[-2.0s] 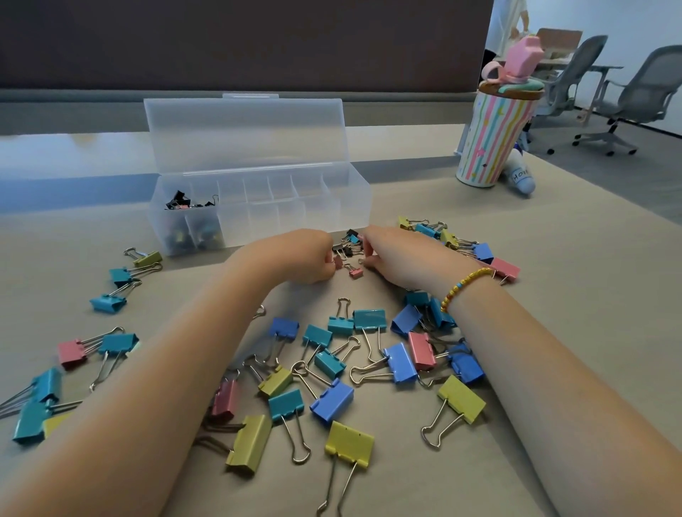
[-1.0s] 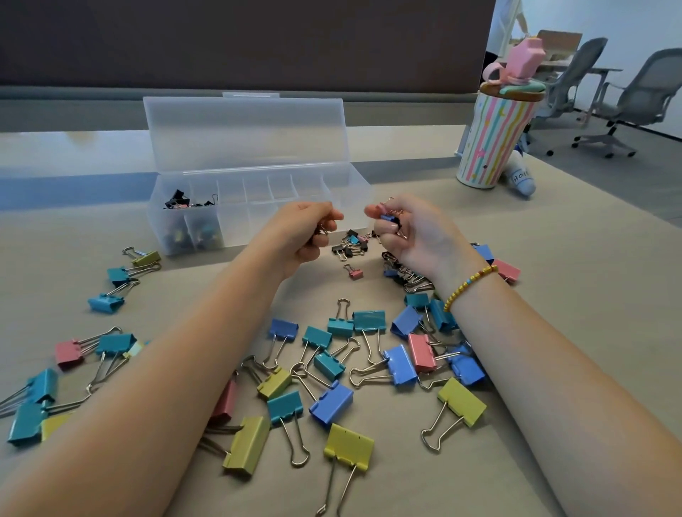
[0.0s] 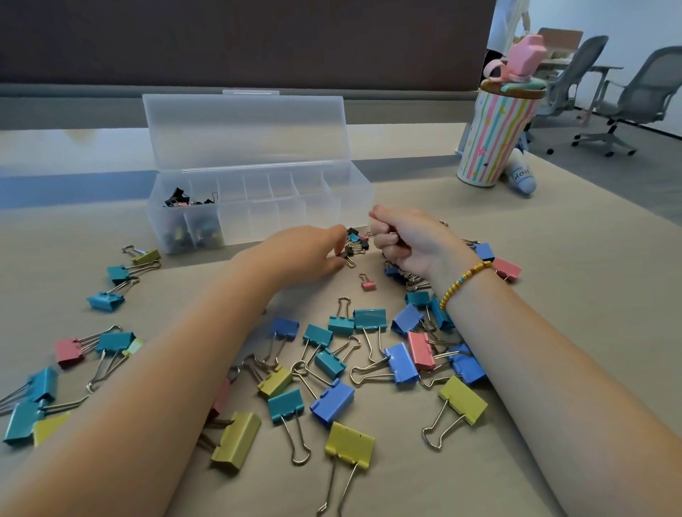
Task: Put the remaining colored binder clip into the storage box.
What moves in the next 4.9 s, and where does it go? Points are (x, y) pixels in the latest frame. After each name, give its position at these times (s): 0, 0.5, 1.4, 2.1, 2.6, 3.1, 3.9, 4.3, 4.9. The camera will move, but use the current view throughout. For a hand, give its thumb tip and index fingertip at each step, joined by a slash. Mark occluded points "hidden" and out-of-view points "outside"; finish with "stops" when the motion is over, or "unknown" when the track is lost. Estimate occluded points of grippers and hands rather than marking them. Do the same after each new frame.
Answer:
small pink binder clip: (368, 285) (368, 285) (368, 285) (368, 285) (368, 285) (368, 285) (383, 285) (353, 273) (361, 272)
handful of small mixed binder clips: (392, 233) (392, 227) (393, 214) (424, 225) hidden hidden (410, 234) (390, 252) (389, 251)
left hand: (346, 256)/(339, 243) (340, 263)/(337, 241) (343, 221)/(344, 231) (359, 211)/(379, 220) (390, 296)/(359, 280) (392, 263)/(362, 258) (388, 280)/(393, 275) (358, 270)/(353, 261) (356, 218)/(373, 233)
right hand: (373, 212)/(375, 216) (352, 239)/(356, 231) (392, 201)/(389, 213) (412, 210)/(392, 211) (407, 261)/(421, 260) (382, 247)/(387, 250) (397, 239)/(390, 238) (381, 264)/(372, 245) (378, 257)/(377, 252)

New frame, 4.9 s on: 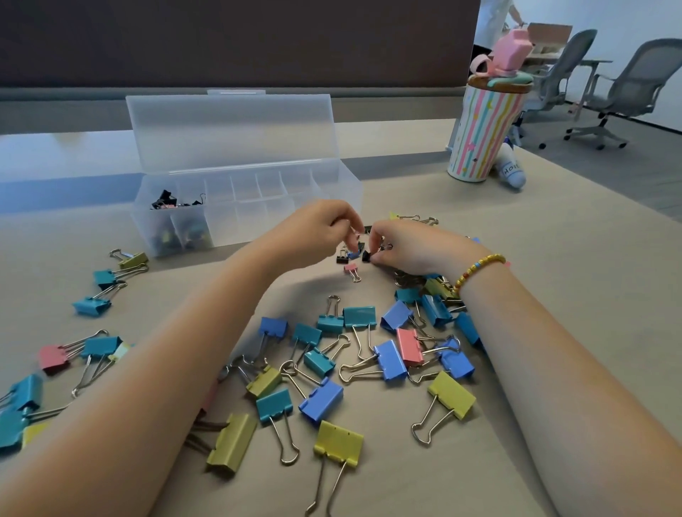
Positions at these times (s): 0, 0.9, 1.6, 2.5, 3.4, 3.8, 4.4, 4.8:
small pink binder clip: (351, 270) (346, 273) (309, 190) hidden hidden hidden hidden hidden
handful of small, mostly black binder clips: hidden (338, 260) (304, 203) hidden hidden hidden hidden hidden
handful of small mixed binder clips: (378, 248) (373, 245) (404, 216) hidden hidden hidden hidden (385, 240)
left hand: (343, 216)/(361, 230) (351, 271)/(349, 263) (313, 172)/(315, 199) (346, 251)/(328, 240) (336, 251)/(325, 255) (333, 243)/(325, 249) (335, 218)/(356, 229) (361, 257)/(356, 242)
right hand: (367, 254)/(367, 250) (363, 250)/(361, 243) (383, 182)/(391, 211) (345, 244)/(358, 234) (355, 248)/(365, 254) (370, 243)/(365, 235) (384, 211)/(380, 215) (368, 251)/(365, 233)

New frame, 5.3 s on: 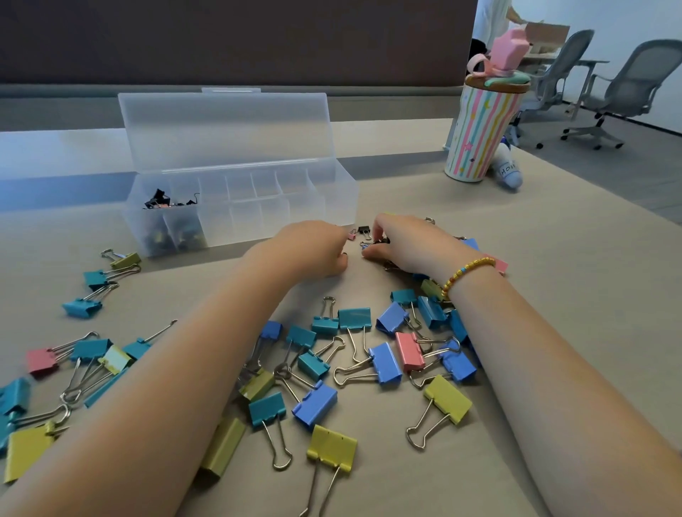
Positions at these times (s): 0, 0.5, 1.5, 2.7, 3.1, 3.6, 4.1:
handful of small, mostly black binder clips: hidden hidden (321, 218) hidden hidden hidden (336, 230)
handful of small mixed binder clips: (379, 241) (377, 240) (371, 239) hidden hidden hidden (407, 220)
left hand: (345, 247)/(335, 243) (342, 227)/(335, 234) (329, 193)/(329, 207) (356, 256)/(344, 247) (351, 270)/(334, 251) (349, 249)/(328, 256) (345, 208)/(336, 227)
right hand: (361, 249)/(373, 237) (382, 242)/(376, 234) (372, 227)/(376, 242) (388, 242)/(398, 243) (385, 240)/(393, 241) (385, 203)/(385, 222) (391, 185)/(390, 205)

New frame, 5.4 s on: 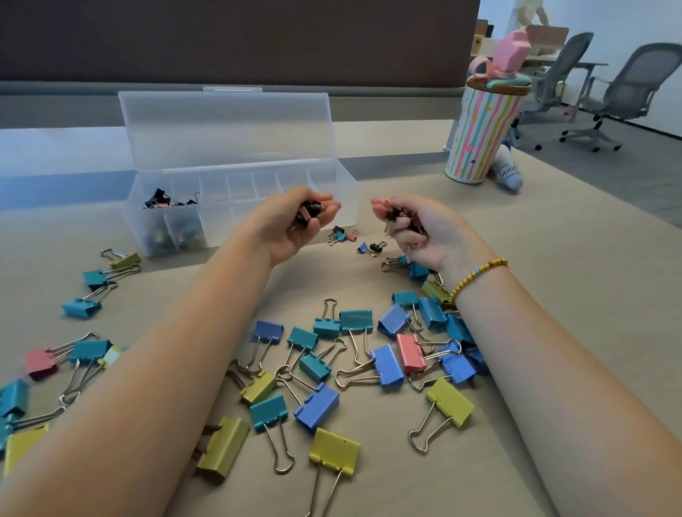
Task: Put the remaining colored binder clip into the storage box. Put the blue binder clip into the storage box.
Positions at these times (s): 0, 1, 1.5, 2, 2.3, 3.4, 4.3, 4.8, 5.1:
handful of small, mostly black binder clips: (308, 212) (311, 237) (312, 247) hidden hidden (136, 161) (165, 208) stops
handful of small mixed binder clips: (404, 219) hidden hidden hidden (402, 216) (224, 157) (186, 200) stops
left hand: (321, 201)/(331, 200) (327, 247)/(314, 242) (318, 250)/(302, 241) (332, 242)/(316, 237) (338, 257)/(316, 264) (122, 138)/(131, 140) (144, 138)/(163, 142) (169, 157)/(191, 165) (177, 187)/(198, 192)
right hand: (388, 203)/(374, 206) (386, 242)/(372, 233) (387, 241)/(373, 234) (371, 208)/(375, 226) (384, 197)/(392, 205) (223, 137)/(210, 139) (212, 140)/(194, 132) (226, 158)/(202, 148) (232, 168)/(203, 168)

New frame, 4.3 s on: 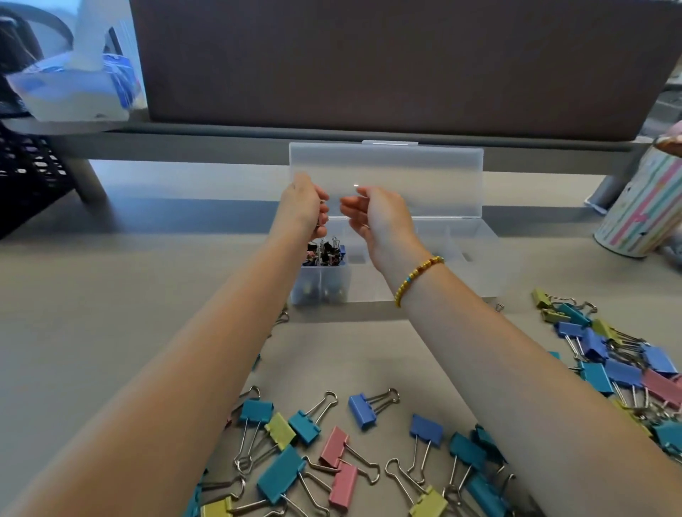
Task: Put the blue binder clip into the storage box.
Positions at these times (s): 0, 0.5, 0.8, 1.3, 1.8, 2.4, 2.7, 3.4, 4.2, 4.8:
small black binder clip: hidden hidden hidden hidden (365, 292) (364, 288) (365, 274) (367, 254) (339, 246) hidden
left hand: (307, 190)/(327, 198) (326, 210)/(340, 217) (328, 239)/(341, 242) (328, 246)/(335, 246) (322, 239)/(336, 244) (319, 237)/(335, 245) (319, 235)/(334, 242) (303, 238)/(315, 247) (285, 230)/(315, 234) (335, 216)/(348, 218)
right hand: (366, 195)/(354, 189) (374, 213)/(357, 204) (378, 224)/(349, 219) (355, 253)/(351, 257) (358, 275)/(367, 269) (335, 263)/(363, 287) (361, 273)/(361, 280) (367, 249)/(365, 251) (345, 239)/(337, 240) (405, 222)/(379, 222)

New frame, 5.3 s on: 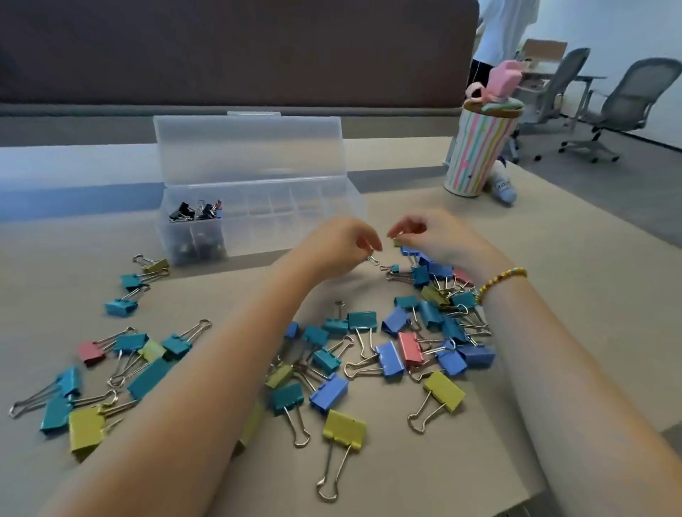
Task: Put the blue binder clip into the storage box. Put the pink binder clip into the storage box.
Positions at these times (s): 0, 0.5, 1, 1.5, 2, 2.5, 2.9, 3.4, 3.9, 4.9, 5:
small teal binder clip: hidden (348, 249) (341, 256) (340, 255) (340, 262) (299, 279) (299, 279) (299, 283) (309, 272) (267, 205) (255, 209)
small blue binder clip: hidden (364, 254) (364, 254) (364, 254) (364, 254) (364, 254) (379, 251) (399, 248) (385, 240) (353, 221) (332, 217)
small pink binder clip: hidden (358, 245) (358, 245) (358, 245) (358, 245) (358, 245) (358, 245) (358, 245) (366, 246) (335, 198) (317, 202)
left hand: (367, 244)/(381, 245) (342, 241)/(365, 236) (340, 253)/(348, 238) (348, 261)/(349, 247) (343, 264)/(347, 248) (334, 250)/(338, 247) (325, 195)/(330, 198) (311, 277)/(305, 268) (314, 276)/(306, 270) (260, 211)/(271, 204) (243, 200)/(256, 207)
right hand: (395, 237)/(386, 236) (389, 255)/(388, 252) (378, 252)/(380, 247) (385, 257)/(380, 252) (387, 228)/(383, 228) (364, 239)/(369, 239) (357, 245)/(366, 260) (370, 219)/(367, 228) (362, 247)/(363, 246) (329, 200)/(338, 202) (310, 197)/(316, 199)

